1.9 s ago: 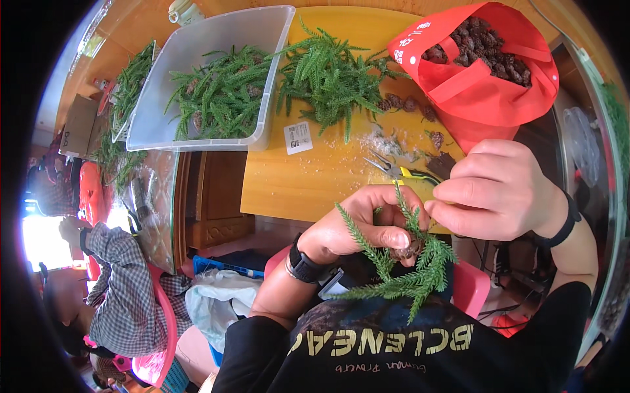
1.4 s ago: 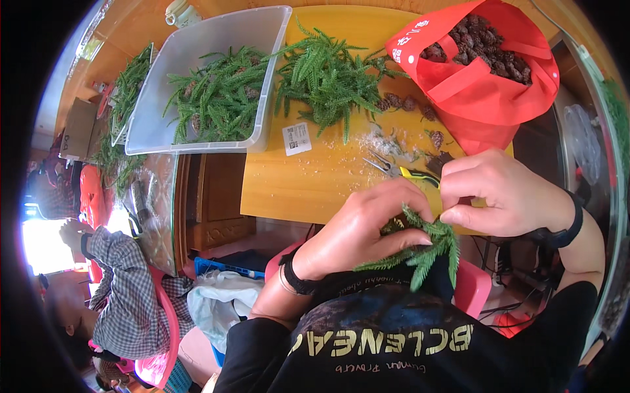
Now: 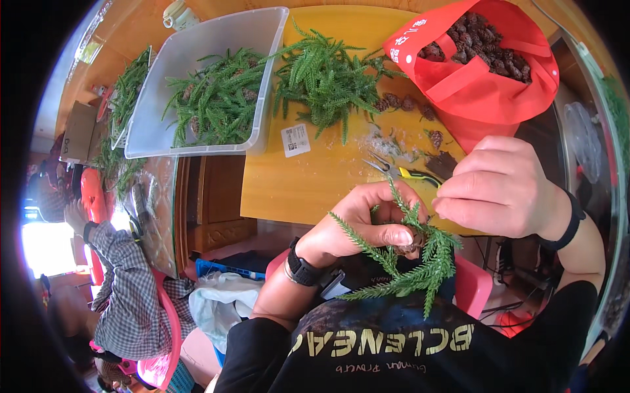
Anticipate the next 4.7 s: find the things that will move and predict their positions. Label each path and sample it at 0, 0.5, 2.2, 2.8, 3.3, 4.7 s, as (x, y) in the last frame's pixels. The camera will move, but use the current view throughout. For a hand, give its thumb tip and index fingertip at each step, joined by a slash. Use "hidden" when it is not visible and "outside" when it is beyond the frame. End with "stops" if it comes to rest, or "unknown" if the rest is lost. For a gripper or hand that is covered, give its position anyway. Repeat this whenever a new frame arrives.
green pine sprig with pine cone: (411, 250) (422, 242) (400, 204) (405, 211) (404, 217) (394, 207)
yellow and black needle-nose pliers: (399, 172) (399, 172) (457, 207) (460, 210) (464, 204) (467, 197)
left hand: (410, 246)/(419, 217) (426, 241)/(420, 215) (385, 207)/(397, 198) (394, 213)/(399, 202) (399, 218)/(395, 202) (388, 205)/(394, 196)
right hand: (454, 213)/(454, 206) (460, 211)/(460, 193) (466, 248)/(465, 230) (466, 247)/(481, 238) (470, 248)/(471, 229) (483, 226)/(508, 216)

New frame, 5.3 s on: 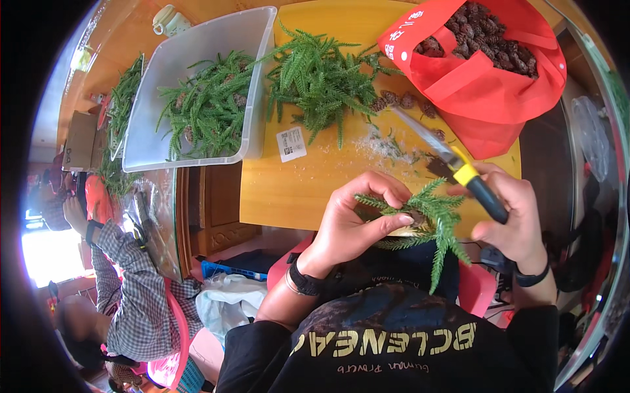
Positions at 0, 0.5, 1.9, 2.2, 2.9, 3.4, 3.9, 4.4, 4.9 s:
green pine sprig with pine cone: (417, 216) (414, 207) (405, 213) (404, 211) (410, 199) (410, 205) (412, 219) (409, 208) (406, 216)
yellow and black needle-nose pliers: (460, 167) (439, 167) (470, 204) (474, 204) (474, 205) (478, 211) (483, 223) (475, 217) (482, 233)
left hand: (408, 223)/(394, 205) (408, 207)/(390, 188) (401, 220)/(388, 205) (403, 215)/(389, 202) (390, 207)/(395, 196) (392, 207)/(396, 200) (411, 218)/(397, 211) (393, 215)/(394, 212) (394, 218)/(394, 217)
right hand: (461, 235)/(474, 201) (433, 207)/(457, 207) (486, 233)/(506, 219) (490, 238)/(517, 222) (491, 234)/(516, 220) (496, 253)/(529, 223) (516, 248)/(517, 239) (499, 258)/(521, 232) (511, 258)/(507, 248)

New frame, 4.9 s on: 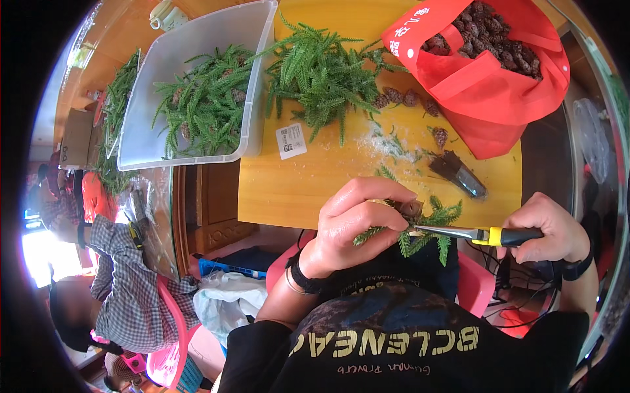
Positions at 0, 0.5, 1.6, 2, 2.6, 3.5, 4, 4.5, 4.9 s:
green pine sprig with pine cone: (409, 218) (417, 237) (399, 228) (399, 229) (402, 229) stops
yellow and black needle-nose pliers: (484, 236) (487, 245) (468, 205) (467, 207) (467, 209) (477, 202) (476, 207) stops
left hand: (397, 220)/(398, 220) (411, 246)/(407, 237) (396, 211)/(379, 201) (398, 211)/(383, 204) (399, 210)/(385, 205) (402, 222)/(385, 208) (399, 229)/(389, 204) (400, 232)/(395, 193) (415, 233)/(410, 195)
right hand: (514, 261)/(508, 250) (516, 240)/(509, 263) (484, 250)/(503, 228) (481, 248)/(501, 228) (483, 244)/(496, 226) (498, 237)/(515, 217) (501, 238)/(518, 220) stops

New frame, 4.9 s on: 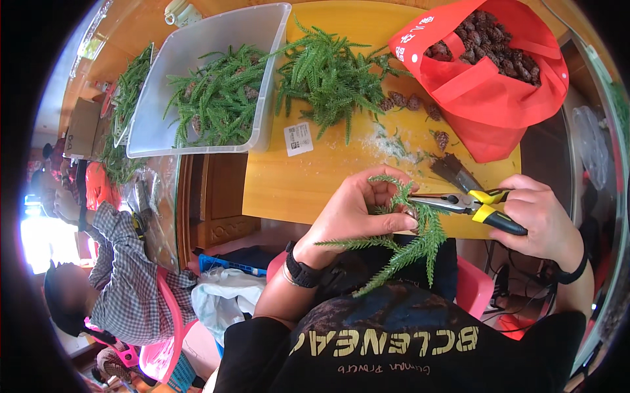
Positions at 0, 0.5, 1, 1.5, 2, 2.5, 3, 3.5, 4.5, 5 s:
green pine sprig with pine cone: (408, 222) (408, 224) (405, 224) (407, 231) (406, 247) (408, 252) (410, 249) (407, 249) (359, 220) (375, 225)
yellow and black needle-nose pliers: (474, 205) (480, 206) (478, 202) (473, 206) (475, 217) (475, 225) (477, 225) (476, 219) (429, 193) (399, 185)
left hand: (416, 226)/(411, 190) (406, 229)/(402, 200) (400, 224)/(401, 200) (405, 225)/(404, 204) (406, 248)/(404, 219) (409, 252)/(406, 225) (412, 245)/(408, 224) (409, 248)/(404, 222) (351, 219)/(345, 207) (359, 221)/(358, 211)
right hand: (494, 235)/(513, 222) (499, 247)/(511, 221) (497, 246)/(507, 220) (493, 243)/(509, 222) (494, 252)/(509, 224) (493, 258)/(516, 229) (496, 254)/(515, 232) (495, 252)/(511, 230) (442, 226)/(454, 220) (414, 214)/(422, 206)

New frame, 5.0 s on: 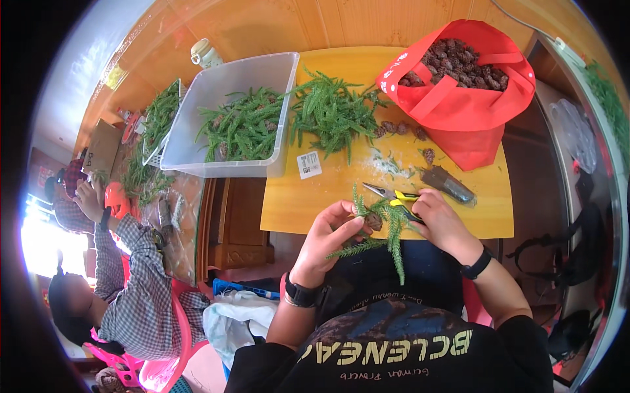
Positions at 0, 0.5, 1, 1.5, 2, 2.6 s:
green pine sprig with pine cone: (374, 223) (389, 227) (392, 224) (392, 221) (435, 188) (352, 79)
left hand: (360, 220)/(359, 212) (375, 220)/(376, 213) (379, 217)/(381, 209) (377, 214)/(380, 206) (359, 214)/(358, 189) (92, 193)/(118, 166)
right hand: (412, 222)/(417, 213) (394, 235)/(393, 196) (398, 233)/(398, 201) (397, 235)/(396, 194) (450, 184)/(445, 155) (354, 66)/(343, 39)

